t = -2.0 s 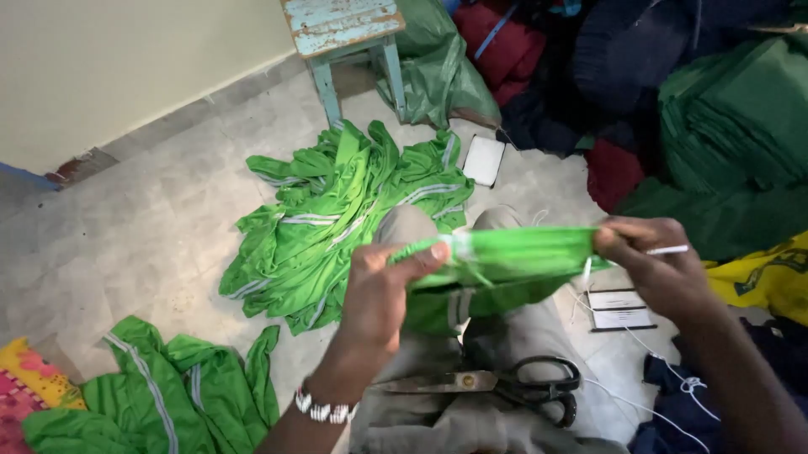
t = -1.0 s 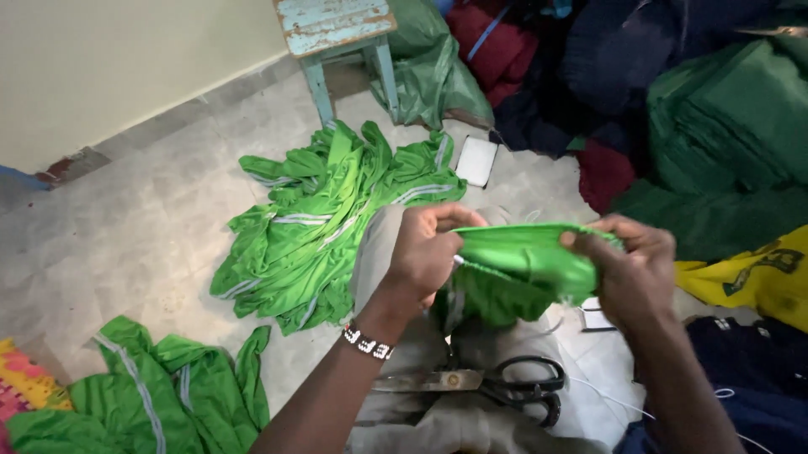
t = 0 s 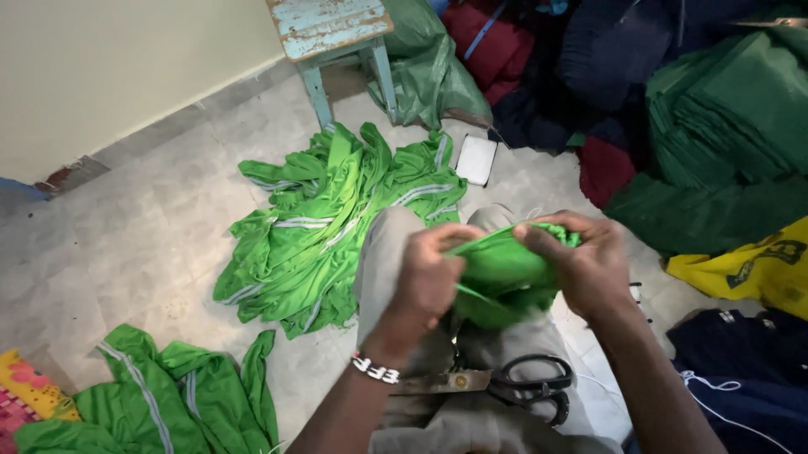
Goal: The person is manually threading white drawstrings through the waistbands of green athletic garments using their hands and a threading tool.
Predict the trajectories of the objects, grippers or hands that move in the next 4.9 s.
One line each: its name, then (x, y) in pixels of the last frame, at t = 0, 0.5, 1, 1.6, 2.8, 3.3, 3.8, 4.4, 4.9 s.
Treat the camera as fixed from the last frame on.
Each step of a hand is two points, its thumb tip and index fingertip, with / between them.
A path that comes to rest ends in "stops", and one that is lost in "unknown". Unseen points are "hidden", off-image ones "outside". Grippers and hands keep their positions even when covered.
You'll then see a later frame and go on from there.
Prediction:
green track pants with grey stripes: (505, 271) (510, 268) (510, 277) (490, 239) (497, 238) (500, 222) (519, 237) (516, 262) (527, 223)
white drawstring cord: (473, 294) (512, 303) (501, 308) hidden (530, 297) (497, 264) (516, 286) (486, 305) (501, 293)
left hand: (465, 265)/(490, 240) (505, 245)/(504, 263) (492, 245)/(480, 276) (461, 266)/(458, 311) (495, 213)/(491, 203) (456, 212)/(472, 179) (529, 214)/(500, 244) (488, 233)/(510, 245) (498, 202)/(487, 227)
right hand: (514, 238)/(519, 232) (513, 226)/(517, 234) (564, 234)/(551, 250) (560, 186)/(577, 176) (477, 215)/(504, 166) (541, 175)/(542, 183) (575, 160)/(513, 187) (541, 262)/(542, 242) (529, 248)/(524, 164)

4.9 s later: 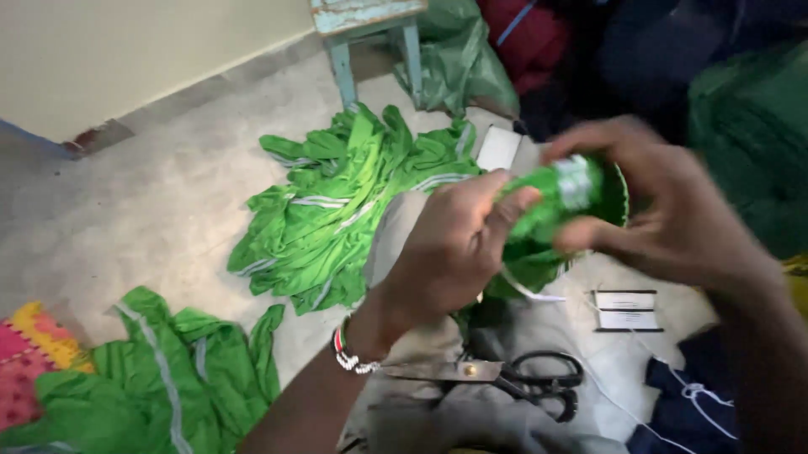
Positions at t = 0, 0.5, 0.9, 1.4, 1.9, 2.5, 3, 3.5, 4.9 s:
green track pants with grey stripes: (555, 221) (545, 248) (535, 262) (527, 224) (510, 285) (533, 256) (517, 248) (427, 241) (442, 227)
thin metal threading tool: hidden hidden hidden (483, 208) (564, 196) (652, 184) (623, 211) (747, 271) hidden
white drawstring cord: (524, 290) (529, 285) (494, 286) (461, 303) (503, 304) (542, 304) (508, 310) (487, 313) (460, 223)
left hand: (531, 196)/(515, 222) (508, 243)/(530, 197) (508, 226)/(521, 217) (487, 219)/(479, 171) (491, 200)/(511, 235) (526, 265)/(541, 265) (477, 240)/(483, 264) (354, 227)/(351, 243) (399, 165)/(397, 175)
right hand: (554, 246)/(555, 160) (549, 193)/(550, 188) (569, 201)/(566, 226) (565, 193)/(540, 206) (521, 217)/(497, 200) (663, 172)/(656, 175) (651, 188)/(648, 193) (790, 239)/(786, 248) (500, 226)/(522, 229)

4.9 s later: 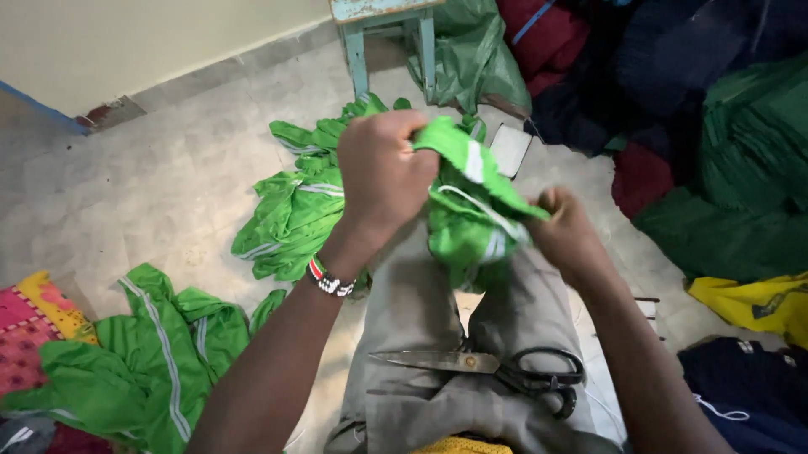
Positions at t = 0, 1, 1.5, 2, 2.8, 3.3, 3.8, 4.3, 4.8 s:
green track pants with grey stripes: (470, 202) (504, 224) (468, 203) (468, 203) (468, 203) (501, 224) (302, 297) (129, 360) (160, 325)
large black-handled scissors: (482, 363) (474, 356) (489, 348) (416, 276) (462, 359) stops
thin metal threading tool: hidden hidden hidden (476, 297) (563, 293) (677, 238) (623, 251) (622, 236) (619, 205)
white drawstring cord: (480, 208) (498, 235) (421, 292) (365, 294) (498, 310) (570, 257) (562, 264) (580, 255) (566, 233)
left hand: (424, 143)/(422, 154) (483, 168)/(488, 190) (397, 210)/(419, 217) (335, 256)/(346, 265) (488, 248)/(494, 248) (512, 174)/(503, 165) unknown
right hand: (519, 215)/(541, 219) (540, 380)/(544, 344) (559, 386)/(545, 350) (437, 321)/(455, 290) (526, 331)/(550, 298) (657, 234)/(680, 245) (626, 240)/(602, 245) (619, 222)/(590, 238) (604, 200)/(602, 212)

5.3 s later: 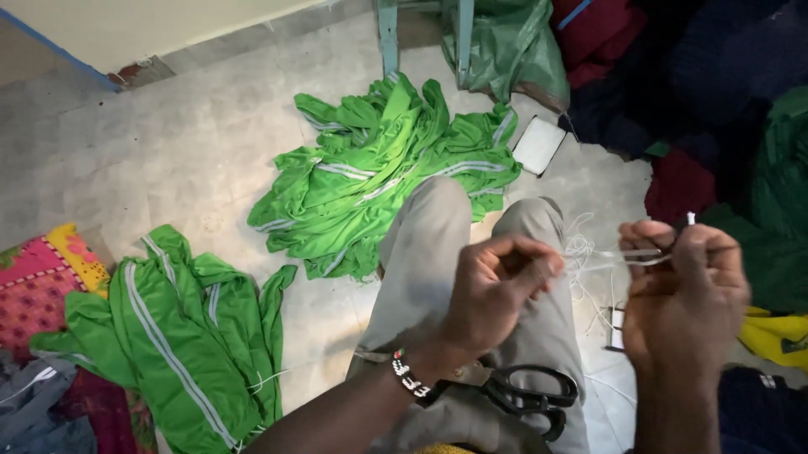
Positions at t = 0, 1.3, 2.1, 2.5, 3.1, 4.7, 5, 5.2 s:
thin metal threading tool: (663, 250) (571, 230) (556, 225) (550, 221) (547, 220) hidden hidden hidden
white drawstring cord: (593, 259) (540, 219) (543, 225) (542, 219) (538, 215) (567, 198) (660, 212) (646, 209)
left hand: (558, 268)/(560, 262) (538, 229)/(542, 233) (543, 228)/(544, 230) (539, 225)/(540, 225) (540, 224)/(538, 222) (375, 181)/(371, 175) (316, 182)/(301, 158) (334, 186)/(322, 182)
right hand: (688, 231)/(689, 237) (548, 221)/(541, 228) (544, 230)/(547, 227) (544, 226)/(543, 219) (539, 221)/(540, 217) (621, 192)/(613, 216) (679, 208)/(653, 220) unknown

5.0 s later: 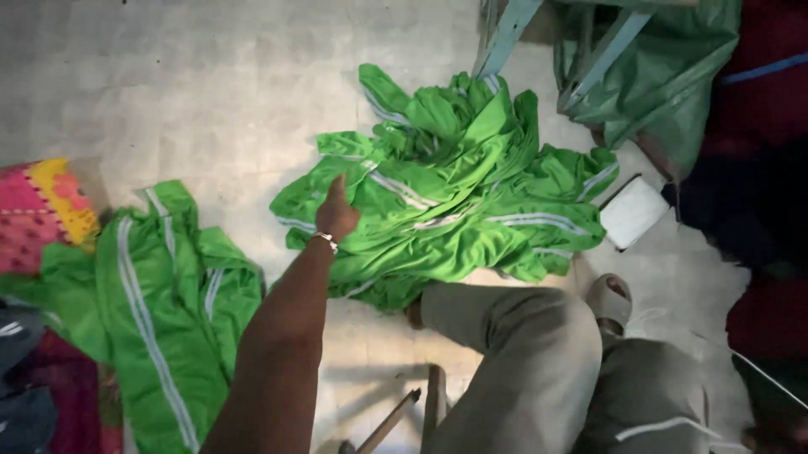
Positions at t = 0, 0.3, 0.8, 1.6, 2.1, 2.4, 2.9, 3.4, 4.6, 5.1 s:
green track pants with grey stripes: (398, 192) (390, 206) (678, 230) outside outside outside outside outside outside outside
white drawstring cord: (764, 376) (769, 390) (786, 438) outside outside outside outside outside hidden outside
left hand: (353, 210)/(341, 176) (371, 215)/(357, 204) (677, 342)/(639, 358) outside outside outside outside outside outside outside

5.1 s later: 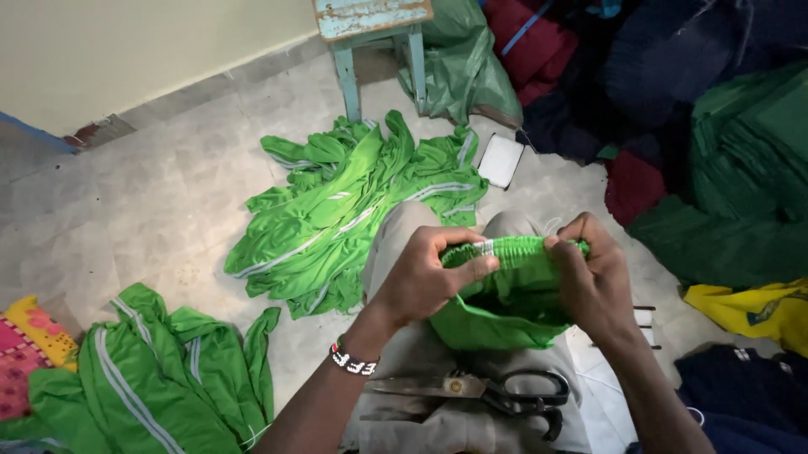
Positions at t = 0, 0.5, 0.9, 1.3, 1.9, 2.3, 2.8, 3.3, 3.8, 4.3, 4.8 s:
green track pants with grey stripes: (508, 290) (514, 290) (520, 292) (515, 294) (514, 277) (527, 285) (510, 263) (494, 273) (515, 265) stops
white drawstring cord: (606, 391) (547, 262) (609, 382) (600, 377) (529, 332) (598, 386) (611, 385) (611, 385) (611, 385) hidden hidden
left hand: (473, 259)/(489, 245) (513, 255)/(493, 264) (521, 236)/(521, 239) (520, 251)/(519, 243) (504, 260)/(503, 253) (537, 269)/(517, 277) (465, 223)/(463, 245) (503, 240)/(499, 224) (492, 249)/(514, 219) (509, 235)/(512, 233) (482, 251)/(499, 243)
right hand: (554, 236)/(553, 249) (581, 235)/(546, 270) (552, 254)/(562, 230) (507, 245)/(506, 216) (562, 241)/(567, 245) (609, 223)/(522, 233) (609, 257)/(623, 250) (532, 242)/(534, 232) (530, 238)/(528, 229) (506, 241)/(512, 205) (548, 222)/(550, 232)

